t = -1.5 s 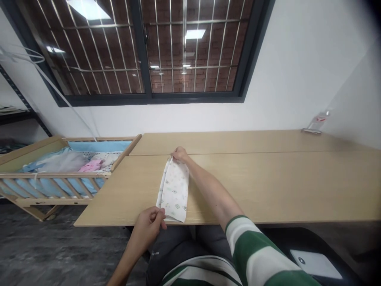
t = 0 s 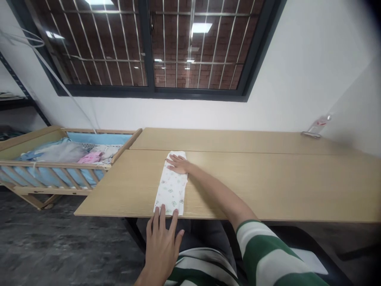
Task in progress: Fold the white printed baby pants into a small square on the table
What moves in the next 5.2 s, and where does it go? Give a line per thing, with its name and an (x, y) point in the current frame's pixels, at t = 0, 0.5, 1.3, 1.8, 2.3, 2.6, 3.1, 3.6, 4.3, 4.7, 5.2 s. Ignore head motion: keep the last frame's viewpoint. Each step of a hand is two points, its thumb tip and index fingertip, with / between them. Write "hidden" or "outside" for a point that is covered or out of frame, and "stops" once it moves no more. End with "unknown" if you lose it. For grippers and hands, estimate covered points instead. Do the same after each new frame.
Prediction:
white printed baby pants: (172, 184) (180, 186) (183, 186) (188, 189) (186, 173) (184, 174) (185, 175) (185, 175) (185, 175) (186, 177) (186, 171)
left hand: (177, 228)/(177, 209) (191, 232)/(188, 212) (168, 217)/(176, 215) (173, 212)/(176, 211) (179, 156)/(178, 157) (179, 161)/(178, 159) (195, 199)/(187, 190) (196, 200)/(190, 186) (176, 184)/(178, 185) (179, 189)/(178, 183) (177, 171)/(173, 174)
right hand: (168, 166)/(166, 159) (177, 164)/(174, 157) (197, 219)/(189, 215) (204, 216)/(198, 210) (192, 158)/(192, 154) (191, 161)/(191, 157) (174, 184)/(166, 177) (177, 170)/(174, 163) (192, 198)/(187, 182) (197, 183)/(192, 182) (194, 168)/(196, 167)

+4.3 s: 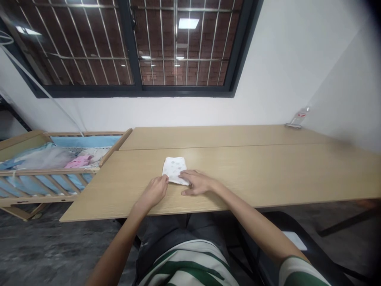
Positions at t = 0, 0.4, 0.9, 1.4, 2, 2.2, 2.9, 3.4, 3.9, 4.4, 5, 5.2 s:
left hand: (167, 181)/(169, 181) (169, 186)/(169, 180) (168, 168)/(164, 172) (180, 168)/(173, 157) (181, 172)/(170, 161) (180, 172)/(169, 162) (179, 178)/(173, 165) (172, 167)/(174, 165) (171, 169)/(165, 164) (178, 177)/(171, 174) (192, 193)/(181, 182) (192, 193)/(181, 181)
right hand: (183, 193)/(177, 178) (186, 178)/(182, 177) (185, 164)/(187, 163) (177, 169)/(173, 159) (177, 172)/(180, 159) (176, 172)/(180, 159) (177, 178)/(180, 160) (184, 170)/(180, 163) (179, 159)/(183, 151) (176, 159)/(176, 154) (174, 178)/(167, 171) (176, 171)/(170, 164)

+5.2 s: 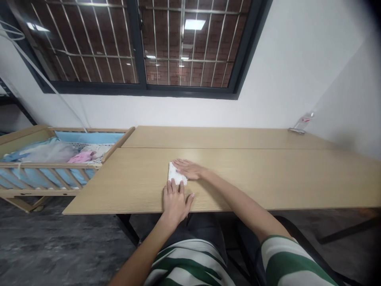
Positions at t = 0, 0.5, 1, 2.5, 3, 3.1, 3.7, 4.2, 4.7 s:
white printed baby pants: (177, 174) (177, 174) (168, 188) (98, 258) (86, 252) (87, 242) (168, 190) (182, 187) (181, 187)
left hand: (192, 194)/(182, 181) (171, 175)/(164, 176) (164, 188)/(158, 193) unknown
right hand: (176, 171)/(171, 163) (182, 161)/(182, 154) (173, 181)/(174, 177) (132, 244)/(132, 229) (131, 234)/(119, 233) (136, 223)/(124, 220) (201, 150)/(197, 148) (197, 156)/(194, 152) (196, 159)/(194, 162)

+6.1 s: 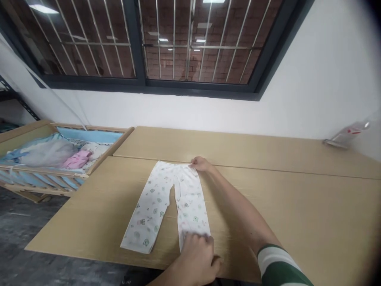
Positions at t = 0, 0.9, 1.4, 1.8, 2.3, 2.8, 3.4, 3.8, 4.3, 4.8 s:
white printed baby pants: (171, 203) (154, 202) (155, 206) (154, 205) (154, 205) (154, 205) (154, 205) (156, 215) (154, 235) (162, 206)
left hand: (223, 261)/(211, 250) (151, 235)/(148, 258) (129, 238)/(125, 252) (142, 256)/(144, 233) (147, 268)/(146, 244) (146, 263)/(148, 241) (145, 261)/(153, 246) (128, 257)/(146, 252) (126, 285)/(137, 279) (151, 191)/(153, 184)
right hand: (191, 166)/(193, 165) (170, 154)/(172, 150) (160, 159)/(160, 156) (142, 170)/(143, 164) (130, 232)/(123, 213) (154, 170)/(155, 161) (163, 174)/(163, 163) (152, 262)/(151, 239) outside/(152, 280) (173, 195)/(177, 185)

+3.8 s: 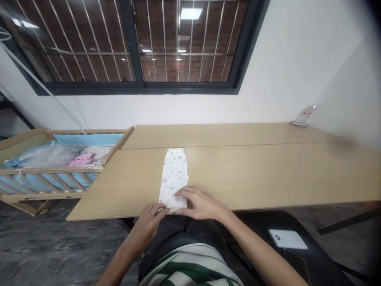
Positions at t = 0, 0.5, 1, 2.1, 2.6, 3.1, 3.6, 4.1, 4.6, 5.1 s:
white printed baby pants: (174, 180) (177, 190) (178, 174) (176, 172) (176, 172) (179, 175) (178, 170) stops
left hand: (157, 215)/(170, 209) (163, 224)/(171, 217) (168, 162)/(168, 158) (179, 195)/(177, 186) (172, 191)/(174, 186) (168, 184)/(170, 184) (169, 171)/(168, 173) (174, 169)/(169, 157) (180, 174)/(174, 162) (178, 177)/(176, 166)
right hand: (179, 208)/(174, 196) (190, 217)/(182, 216) (186, 163)/(187, 157) (168, 177)/(163, 171) (175, 162)/(173, 156) (189, 190)/(182, 183) (187, 169)/(188, 166) (184, 168)/(183, 158) (178, 174)/(176, 163) (183, 175)/(183, 162)

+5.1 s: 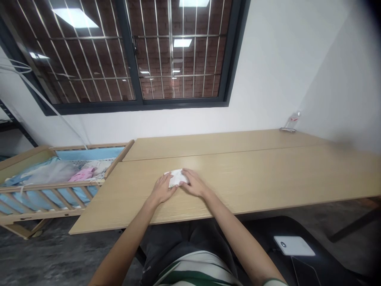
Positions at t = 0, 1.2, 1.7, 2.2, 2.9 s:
left hand: (177, 185)/(174, 175) (173, 183)/(172, 176) (173, 182)/(173, 180) (190, 202)/(181, 190) (189, 200)/(181, 188)
right hand: (181, 183)/(181, 171) (184, 173)/(188, 169) (187, 172)/(188, 165) (178, 188)/(170, 181) (178, 176)/(174, 170)

